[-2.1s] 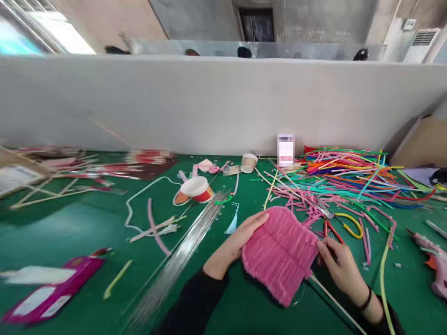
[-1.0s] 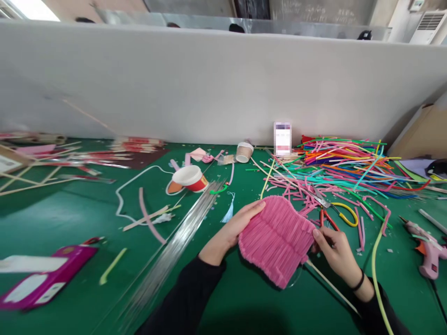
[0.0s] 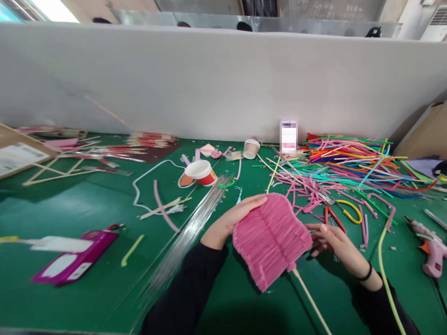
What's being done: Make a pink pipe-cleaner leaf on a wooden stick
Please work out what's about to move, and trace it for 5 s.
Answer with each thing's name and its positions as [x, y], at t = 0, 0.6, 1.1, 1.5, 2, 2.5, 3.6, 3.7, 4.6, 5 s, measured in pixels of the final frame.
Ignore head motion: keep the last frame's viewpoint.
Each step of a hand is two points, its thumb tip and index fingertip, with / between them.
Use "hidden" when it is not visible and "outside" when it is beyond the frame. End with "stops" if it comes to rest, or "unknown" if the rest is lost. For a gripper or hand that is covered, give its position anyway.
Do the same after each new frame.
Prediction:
pink pipe-cleaner leaf on wooden stick: [272, 240] [296, 223] [297, 222] [307, 219] [309, 221] [309, 221] [303, 213] [303, 212] [300, 209] [299, 209]
left hand: [269, 199]/[272, 198] [289, 210]/[293, 205] [289, 208]/[292, 202] [301, 225]/[299, 209] [303, 229]/[301, 219] [301, 231]/[301, 215] [301, 224]/[302, 214] [301, 226]/[302, 214] [299, 223]/[298, 211] [299, 223]/[298, 210]
right hand: [319, 225]/[302, 228] [312, 229]/[309, 228] [314, 225]/[309, 232] [316, 221]/[312, 217] [318, 222]/[312, 220] [318, 222]/[312, 221] [316, 227]/[310, 217] [317, 227]/[311, 215] [319, 225]/[314, 218] [320, 223]/[316, 218]

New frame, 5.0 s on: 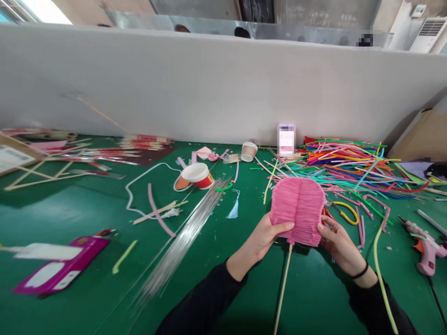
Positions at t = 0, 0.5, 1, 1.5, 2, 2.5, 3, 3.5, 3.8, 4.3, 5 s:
pink pipe-cleaner leaf on wooden stick: [297, 211] [300, 209] [299, 206] [299, 206] [289, 205] [289, 213] [290, 216] [282, 238] [283, 236] [284, 232] [282, 232]
left hand: [298, 224]/[296, 212] [288, 208]/[296, 212] [286, 205]/[297, 213] [288, 207]/[298, 214] [284, 207]/[287, 207] [279, 204]/[281, 204] [284, 207]/[285, 202] [274, 201]/[276, 199] stops
right hand: [318, 225]/[314, 220] [318, 222]/[322, 240] [326, 215]/[314, 239] [324, 219]/[325, 236] [308, 231]/[304, 237] [299, 242]/[301, 247] [297, 242]/[298, 250] [294, 268]/[300, 272] [294, 260]/[298, 266] [298, 247]/[303, 259] [301, 247]/[298, 257]

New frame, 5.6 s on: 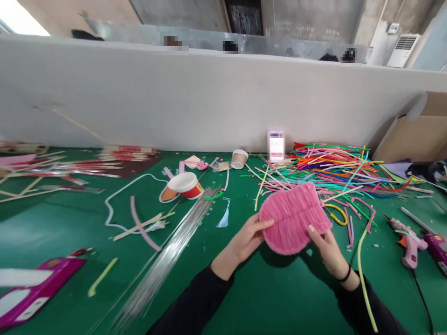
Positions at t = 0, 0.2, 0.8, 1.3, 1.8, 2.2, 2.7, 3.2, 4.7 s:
pink pipe-cleaner leaf on wooden stick: [293, 219] [296, 231] [290, 242] [290, 245] [290, 245] [290, 246] stops
left hand: [275, 220]/[278, 209] [276, 237]/[282, 215] [282, 226]/[287, 220] [283, 225]/[288, 220] [283, 225]/[289, 220] [284, 225]/[290, 221] [285, 225]/[290, 222] [285, 226]/[290, 222] [280, 226]/[281, 216]
right hand: [309, 227]/[306, 217] [314, 222]/[310, 216] [316, 158]/[311, 151] [328, 148]/[323, 145] [330, 140]/[329, 143] [335, 157]/[334, 156] [333, 173]/[333, 173] [333, 176]/[326, 171] [321, 200]/[323, 200]

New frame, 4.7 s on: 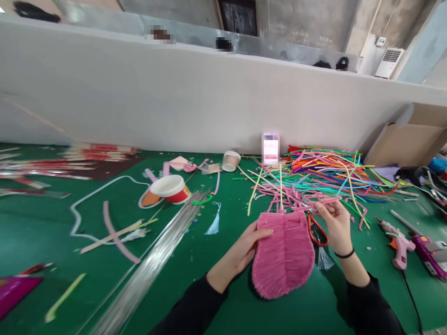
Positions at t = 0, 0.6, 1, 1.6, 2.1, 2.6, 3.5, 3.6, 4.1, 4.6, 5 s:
pink pipe-cleaner leaf on wooden stick: [284, 254] [281, 253] [291, 267] [290, 268] [290, 265] [291, 266] [291, 279] [293, 284] [287, 244] stops
short pink pipe cleaner: [323, 201] [293, 210] [287, 222] [288, 222] [292, 219] [290, 222] [333, 193] hidden hidden hidden hidden
left hand: [275, 231]/[276, 221] [272, 212]/[278, 207] [281, 226]/[281, 211] [281, 223]/[277, 213] [280, 223]/[277, 211] [282, 225]/[279, 212] [282, 227]/[284, 222] [285, 232]/[285, 224] [291, 251]/[296, 240] [280, 227]/[286, 228] [286, 188]/[291, 183]
right hand: [317, 204]/[319, 204] [304, 215]/[300, 213] [297, 222]/[291, 221] [300, 222]/[301, 222] [307, 216]/[307, 215] [303, 220]/[305, 221] [328, 190]/[330, 194] [323, 189]/[325, 184] [296, 193]/[294, 187] [288, 196]/[291, 195] [311, 171]/[309, 154]

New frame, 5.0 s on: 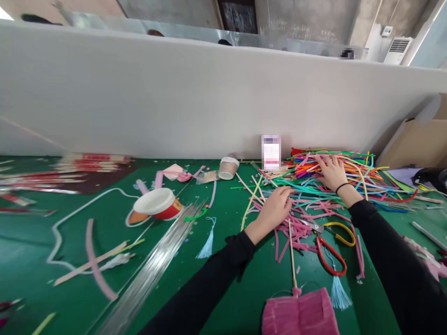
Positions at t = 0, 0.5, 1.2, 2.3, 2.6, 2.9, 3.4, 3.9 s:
loose bunch of multicolored pipe cleaners: [325, 170] [325, 170] [324, 173] [336, 174] [334, 179] [317, 181] [326, 190] [326, 190]
left hand: [290, 198]/[296, 191] [295, 187]/[295, 182] [296, 187]/[305, 177] [308, 192]/[305, 175] [330, 202]/[318, 167] [288, 167]/[280, 149] [315, 188]/[317, 176] [309, 193]/[317, 182]
right hand: [318, 176]/[315, 157] [318, 170]/[319, 160] [324, 189]/[325, 187] [341, 174]/[340, 172] [337, 174]/[338, 173] [315, 189]/[303, 182] [329, 165]/[323, 156] [329, 163]/[330, 153]

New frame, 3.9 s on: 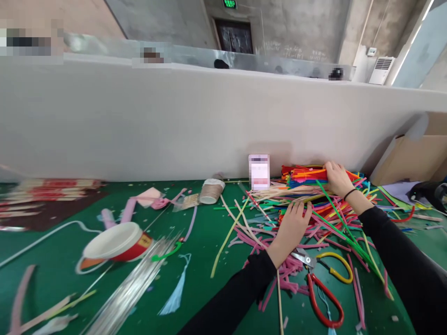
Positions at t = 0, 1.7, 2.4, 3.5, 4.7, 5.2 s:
long pink pipe cleaner: hidden hidden [371, 206] [325, 265] [328, 287] [328, 290]
straight bundle of multicolored pipe cleaners: [311, 173] [315, 178] [315, 178] [317, 171] [309, 163] [316, 176]
left hand: [303, 216]/[310, 203] [292, 219]/[296, 203] [272, 190]/[254, 169] [304, 169]/[303, 162] [294, 173]/[293, 173] [289, 177]/[302, 164]
right hand: [323, 181]/[323, 170] [328, 191]/[323, 189] [364, 181]/[356, 177] [320, 240]/[313, 241] [319, 247]/[312, 246] [318, 246]/[312, 245]

